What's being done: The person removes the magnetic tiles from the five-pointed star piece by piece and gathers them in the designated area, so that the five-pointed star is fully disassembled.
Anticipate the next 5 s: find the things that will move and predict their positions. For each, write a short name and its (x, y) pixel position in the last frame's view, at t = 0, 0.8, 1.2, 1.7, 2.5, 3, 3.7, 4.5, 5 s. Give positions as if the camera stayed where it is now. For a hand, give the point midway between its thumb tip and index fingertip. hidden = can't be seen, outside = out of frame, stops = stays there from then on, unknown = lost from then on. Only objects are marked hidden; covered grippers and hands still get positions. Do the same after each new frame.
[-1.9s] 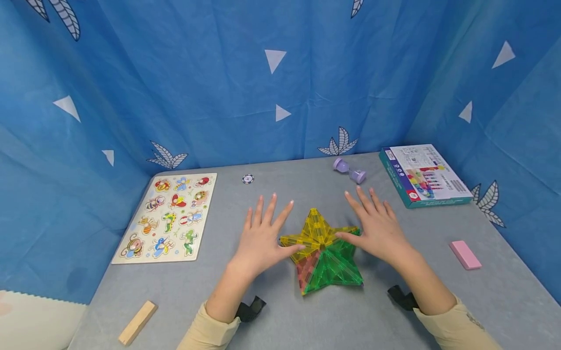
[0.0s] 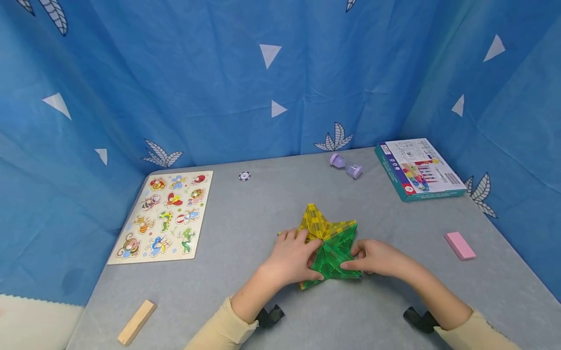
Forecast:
green triangular magnetic tile: (342, 257) (342, 257) (342, 257) (341, 257) (342, 261) (344, 259) (345, 258) (347, 258) (356, 261)

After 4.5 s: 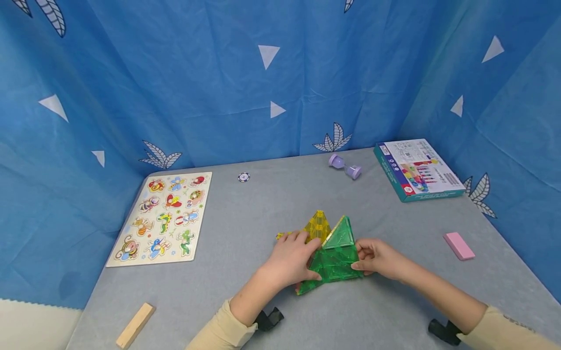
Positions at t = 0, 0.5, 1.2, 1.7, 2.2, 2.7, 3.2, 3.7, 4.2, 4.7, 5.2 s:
green triangular magnetic tile: (347, 259) (356, 262) (363, 203) (350, 194) stops
yellow and green tile pyramid: (340, 235) (342, 237) (346, 249) stops
right hand: (358, 267) (357, 267) (371, 210) (359, 193) (357, 191) (347, 223) (343, 279) (340, 281) (342, 277) (344, 278) (342, 269)

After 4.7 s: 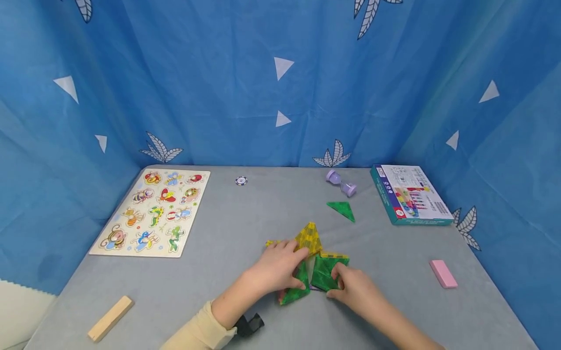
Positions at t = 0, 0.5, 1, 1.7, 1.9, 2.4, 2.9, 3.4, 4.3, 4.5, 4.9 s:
green triangular magnetic tile: (323, 278) (321, 275) (334, 201) (320, 200) stops
right hand: (330, 293) (329, 283) (343, 209) (327, 201) (327, 201) (323, 201) (328, 190) (337, 248) (324, 292) (320, 292) (318, 290)

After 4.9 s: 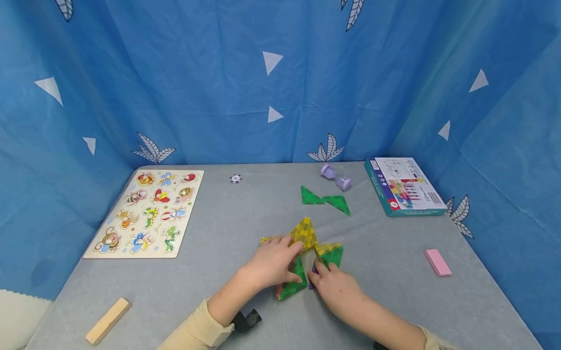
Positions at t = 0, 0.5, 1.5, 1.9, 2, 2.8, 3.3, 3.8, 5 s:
purple triangular magnetic tile: (314, 277) (319, 289) (335, 294) (354, 219) (359, 211) (357, 218) stops
right hand: (314, 285) (319, 293) (335, 297) (359, 217) (363, 210) (360, 216) (355, 211) (311, 264) (299, 281)

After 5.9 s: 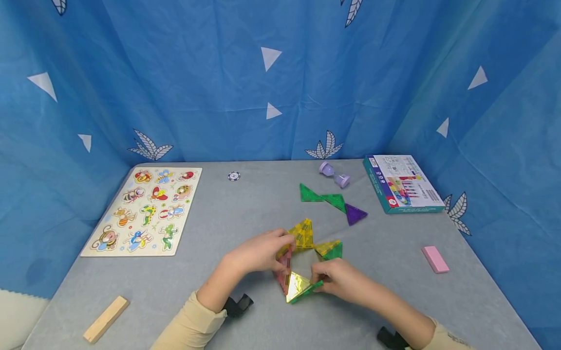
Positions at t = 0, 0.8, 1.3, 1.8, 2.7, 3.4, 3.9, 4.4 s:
green triangular magnetic tile: (308, 290) (316, 272) (317, 253) (316, 238) (377, 221) (382, 236) stops
yellow triangular magnetic tile: (296, 286) (306, 290) (306, 272) (299, 252) (237, 216) (232, 221) (226, 221) (226, 221)
left hand: (290, 266) (289, 263) (286, 258) (301, 251) (236, 214) (231, 215) (234, 206) (292, 240)
right hand: (314, 294) (326, 273) (327, 254) (326, 240) (382, 218) (390, 230) (380, 218) (303, 258)

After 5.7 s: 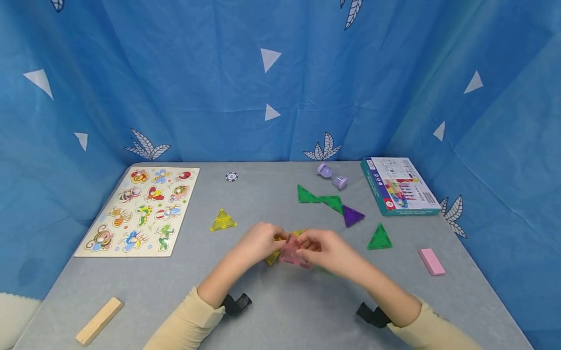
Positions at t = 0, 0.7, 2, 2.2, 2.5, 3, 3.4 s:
pink triangular magnetic tile: (294, 254) (283, 198) stops
yellow magnetic tile pyramid: (273, 254) (274, 253) (273, 253) (273, 254) (272, 255) (273, 256) (267, 273)
right hand: (295, 251) (285, 194) (285, 267) (278, 265) (273, 259) (275, 259) (278, 277)

